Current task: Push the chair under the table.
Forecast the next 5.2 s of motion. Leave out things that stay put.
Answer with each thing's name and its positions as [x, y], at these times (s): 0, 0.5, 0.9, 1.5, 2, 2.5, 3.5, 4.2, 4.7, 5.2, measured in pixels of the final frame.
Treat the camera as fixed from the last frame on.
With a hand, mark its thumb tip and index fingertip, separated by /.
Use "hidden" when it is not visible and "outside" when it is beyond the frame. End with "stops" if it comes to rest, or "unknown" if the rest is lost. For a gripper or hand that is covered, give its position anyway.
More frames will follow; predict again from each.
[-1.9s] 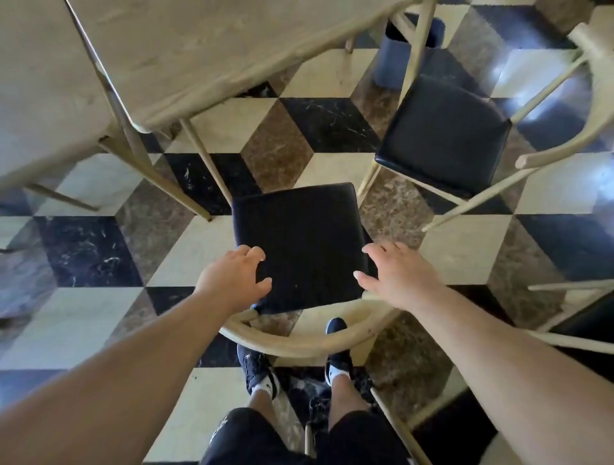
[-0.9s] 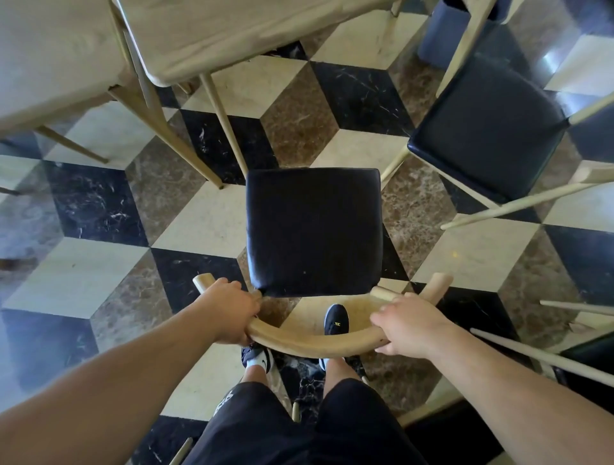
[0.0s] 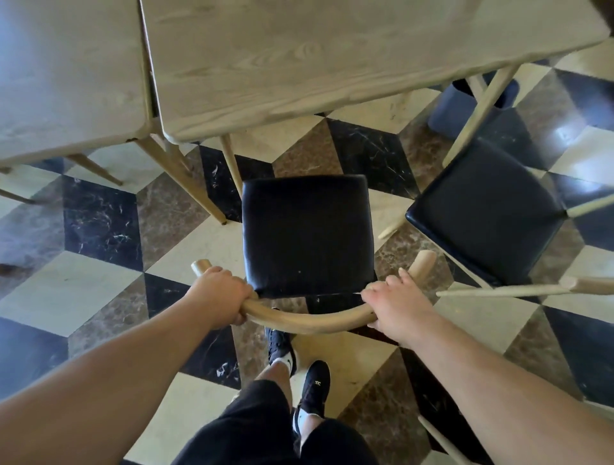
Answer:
wooden chair with black seat: [308, 238] [302, 190] [303, 168] [307, 163] [306, 165] [327, 161] stops
left hand: [243, 314]/[244, 301] [256, 256]/[255, 245] [258, 207]/[258, 199] [290, 188]/[292, 186] [289, 190]/[291, 187] [347, 102]/[343, 78] outside outside outside outside
right hand: [367, 319]/[367, 299] [379, 246]/[374, 233] [374, 196]/[370, 186] [376, 164]/[371, 165] [377, 168]/[369, 164] [446, 91]/[455, 80] outside outside outside outside

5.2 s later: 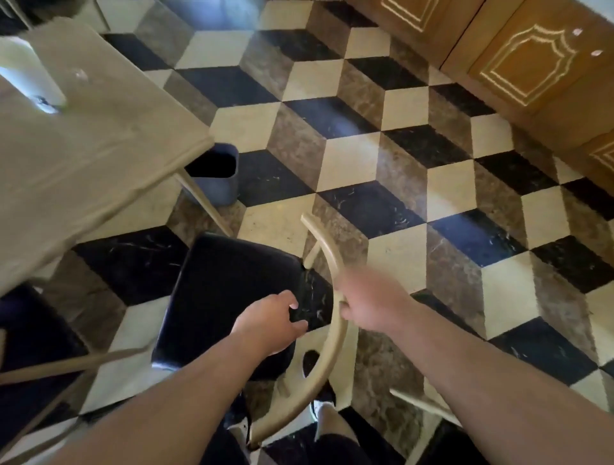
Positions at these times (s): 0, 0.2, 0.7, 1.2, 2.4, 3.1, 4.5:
wooden chair with black seat: [34, 355] [34, 355] [34, 355] [34, 355] [34, 355] [34, 355] outside
wooden chair with black seat: [235, 302] [237, 304] [231, 306] [196, 293] [143, 250] [131, 255] [72, 275]
left hand: [307, 320]/[297, 301] [335, 343]/[316, 321] [316, 365]/[314, 343] [236, 378]/[224, 372] [137, 292]/[122, 294] [133, 293]/[112, 288] outside
right hand: [339, 303]/[339, 292] [345, 300]/[329, 293] [339, 292]/[334, 293] [279, 307]/[274, 305] [189, 253]/[187, 243] [188, 254]/[187, 246] [69, 335]/[76, 321]

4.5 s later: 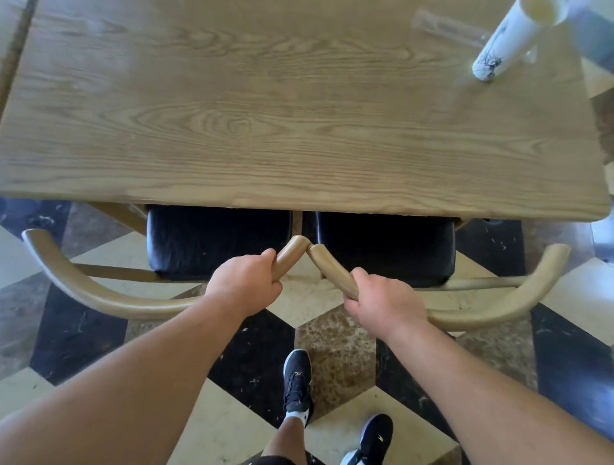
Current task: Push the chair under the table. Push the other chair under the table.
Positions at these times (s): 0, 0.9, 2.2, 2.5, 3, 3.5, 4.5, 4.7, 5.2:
wooden chair with black seat: [386, 244] [425, 252] stops
left hand: [272, 277]/[265, 268] outside outside outside outside outside outside outside outside
right hand: [345, 293]/[357, 286] outside unknown

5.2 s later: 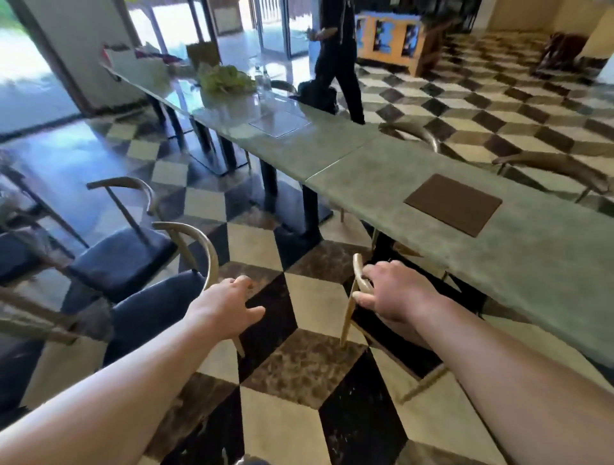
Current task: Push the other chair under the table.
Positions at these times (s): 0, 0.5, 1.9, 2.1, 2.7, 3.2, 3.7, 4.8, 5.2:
wooden chair with black seat: [158, 312] [158, 312] [158, 312] [167, 297] [142, 350] [85, 415] [55, 450] [68, 451] [70, 454]
left hand: [267, 303]/[252, 275] [218, 233]/[202, 221] [183, 247]/[174, 267] [213, 248]/[204, 268] [188, 301]/[180, 318] [128, 365]/[119, 378] [61, 415]/[64, 424] [62, 416]/[66, 430] [62, 417]/[66, 430]
right hand: [354, 292]/[365, 276] [255, 214]/[261, 203] [175, 214]/[169, 220] [195, 226]/[184, 236] [163, 266]/[160, 270] [105, 316]/[100, 322] [47, 350]/[48, 354] [41, 354]/[43, 353] [41, 353]/[44, 351]

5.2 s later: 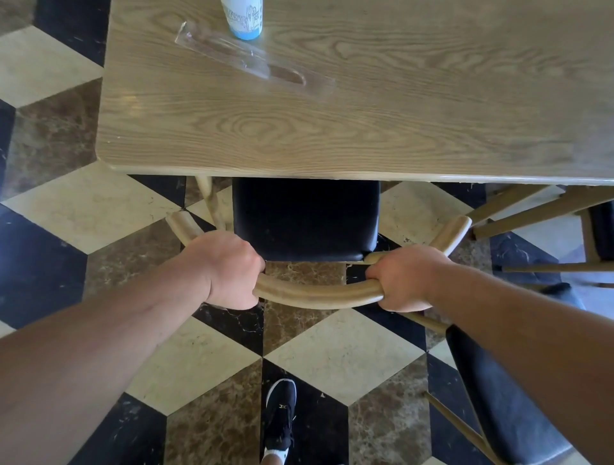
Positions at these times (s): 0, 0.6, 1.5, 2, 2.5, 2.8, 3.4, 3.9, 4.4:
wooden chair with black seat: [305, 219] [300, 189] [300, 189] [300, 189] [300, 189] [300, 189] [300, 189] [300, 189] [296, 224]
wooden chair with black seat: [518, 383] [518, 383] [549, 382] [515, 323] [493, 254] [492, 225] [498, 217] [504, 219] [508, 216]
left hand: [255, 291]/[243, 283] [376, 406]/[386, 370] outside outside [543, 367]/[537, 351] [526, 304]/[524, 296] [522, 269]/[521, 262] [492, 265]/[509, 226] [452, 238]/[436, 230]
right hand: [387, 294]/[387, 297] [441, 433]/[423, 394] outside outside outside/[597, 361] outside/[595, 317] [601, 285]/[592, 287] [572, 298]/[567, 283] [479, 246]/[499, 238]

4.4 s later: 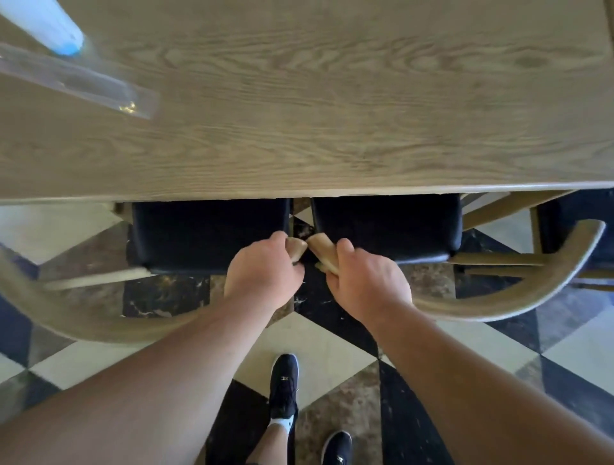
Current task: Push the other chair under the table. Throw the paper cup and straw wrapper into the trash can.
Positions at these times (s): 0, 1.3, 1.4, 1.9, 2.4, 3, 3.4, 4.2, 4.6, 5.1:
wooden chair with black seat: [209, 235] [213, 233] [212, 235] [212, 239] [211, 233] [218, 220] [218, 220] [218, 220] [218, 220] hidden
wooden chair with black seat: [389, 228] [387, 229] [387, 229] [381, 224] [389, 242] [417, 316] hidden hidden hidden hidden
left hand: [302, 259]/[284, 250] [303, 252]/[291, 245] [304, 253]/[291, 248] [305, 256]/[293, 247] [307, 273]/[280, 230] outside unknown
right hand: [330, 268]/[346, 259] [333, 274]/[350, 266] [332, 275]/[349, 265] [332, 274]/[349, 264] [324, 290]/[345, 259] [84, 174]/[160, 104] unknown

